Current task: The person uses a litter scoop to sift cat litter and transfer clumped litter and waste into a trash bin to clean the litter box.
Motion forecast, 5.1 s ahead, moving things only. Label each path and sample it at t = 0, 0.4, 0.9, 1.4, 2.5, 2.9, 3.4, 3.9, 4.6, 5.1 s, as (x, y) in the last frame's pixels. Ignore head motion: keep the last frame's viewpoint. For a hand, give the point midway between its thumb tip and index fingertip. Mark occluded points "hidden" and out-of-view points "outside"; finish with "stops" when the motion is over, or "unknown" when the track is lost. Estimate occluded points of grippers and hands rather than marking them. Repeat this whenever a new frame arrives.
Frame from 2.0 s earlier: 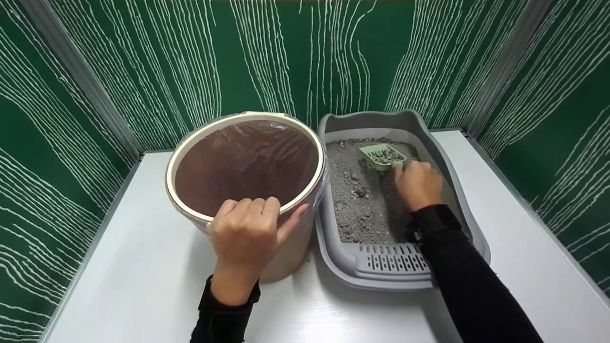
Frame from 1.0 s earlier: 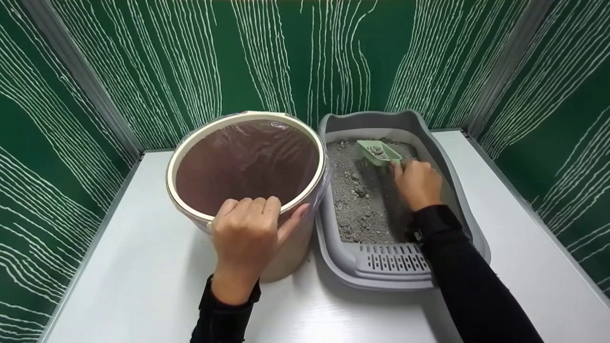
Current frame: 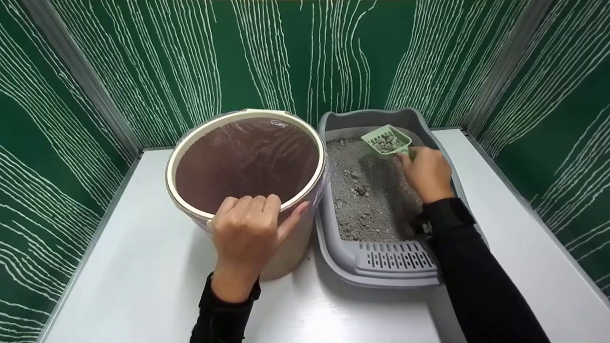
green plastic litter scoop: (388, 141) (374, 109) (300, 119) (276, 142) (379, 212) (369, 231) (360, 210) (357, 193) (357, 182) (363, 165)
right hand: (417, 158) (404, 122) (344, 127) (319, 145) (399, 209) (390, 227) (395, 211) (388, 198) (379, 187) (384, 174)

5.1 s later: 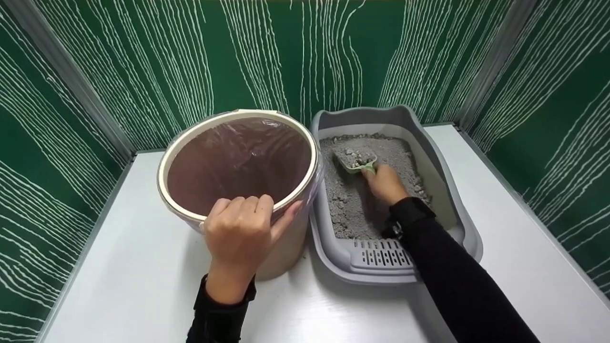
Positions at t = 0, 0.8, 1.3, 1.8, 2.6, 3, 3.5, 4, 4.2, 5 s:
green plastic litter scoop: (356, 163) (363, 160) (360, 156) (361, 151) (362, 152) (362, 151) (360, 148) (363, 149) (363, 149) (356, 102)
right hand: (378, 171) (390, 175) (386, 172) (387, 167) (388, 164) (389, 160) (387, 166) (388, 167) (389, 167) (388, 115)

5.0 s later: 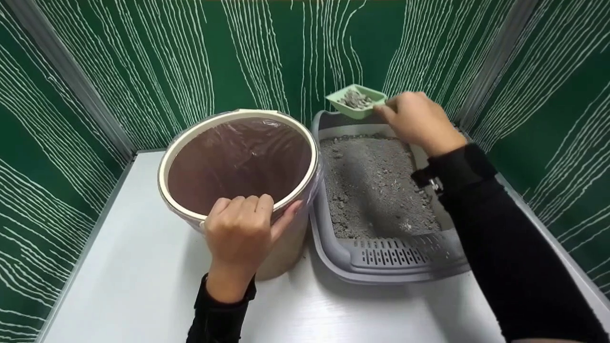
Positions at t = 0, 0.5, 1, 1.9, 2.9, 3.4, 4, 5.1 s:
green plastic litter scoop: (356, 102) (295, 102) (268, 137) (269, 127) (414, 216) (399, 197) (396, 186) (403, 182)
right hand: (388, 115) (337, 111) (315, 143) (322, 132) (436, 199) (429, 192) (421, 191) (423, 187)

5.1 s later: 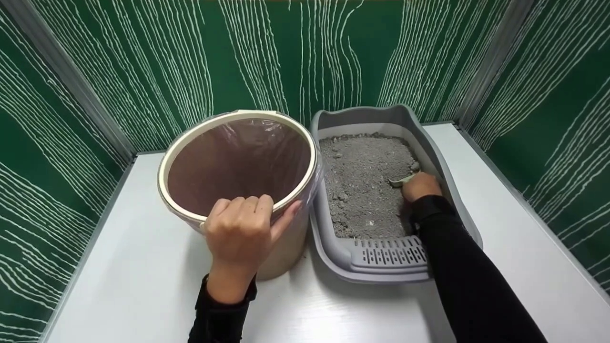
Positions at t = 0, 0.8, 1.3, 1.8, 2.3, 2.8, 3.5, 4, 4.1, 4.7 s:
green plastic litter scoop: (402, 180) (403, 167) (391, 151) (387, 144) (386, 147) (383, 146) stops
right hand: (422, 186) (418, 178) (415, 166) (413, 157) (414, 161) (416, 160) (414, 160) stops

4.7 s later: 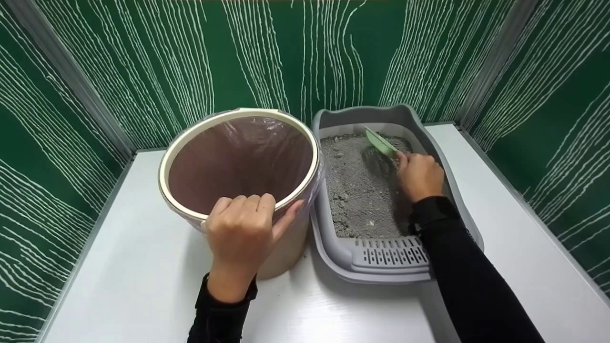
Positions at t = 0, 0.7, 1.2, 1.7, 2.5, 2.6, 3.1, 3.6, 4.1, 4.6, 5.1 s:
green plastic litter scoop: (382, 144) (384, 142) (384, 139) (386, 137) (339, 95) (319, 102) (271, 144) (257, 158) (287, 100) (370, 212) (359, 232)
right hand: (413, 158) (413, 156) (413, 153) (415, 149) (381, 106) (365, 111) (316, 143) (309, 147) (339, 113) (385, 207) (370, 228)

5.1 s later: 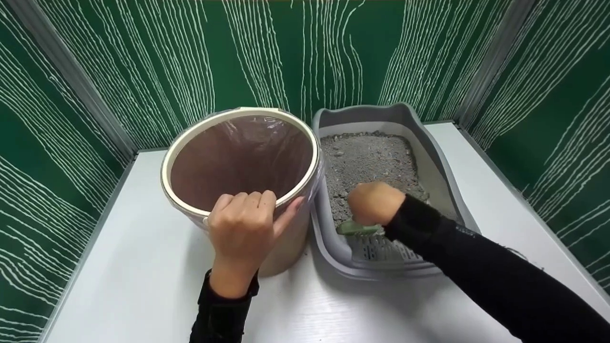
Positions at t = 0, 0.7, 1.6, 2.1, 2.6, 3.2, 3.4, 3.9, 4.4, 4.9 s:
green plastic litter scoop: (358, 230) (342, 212) (336, 188) (337, 180) (342, 162) (346, 154) stops
right hand: (370, 225) (369, 202) (359, 194) (358, 184) (360, 174) (367, 169) stops

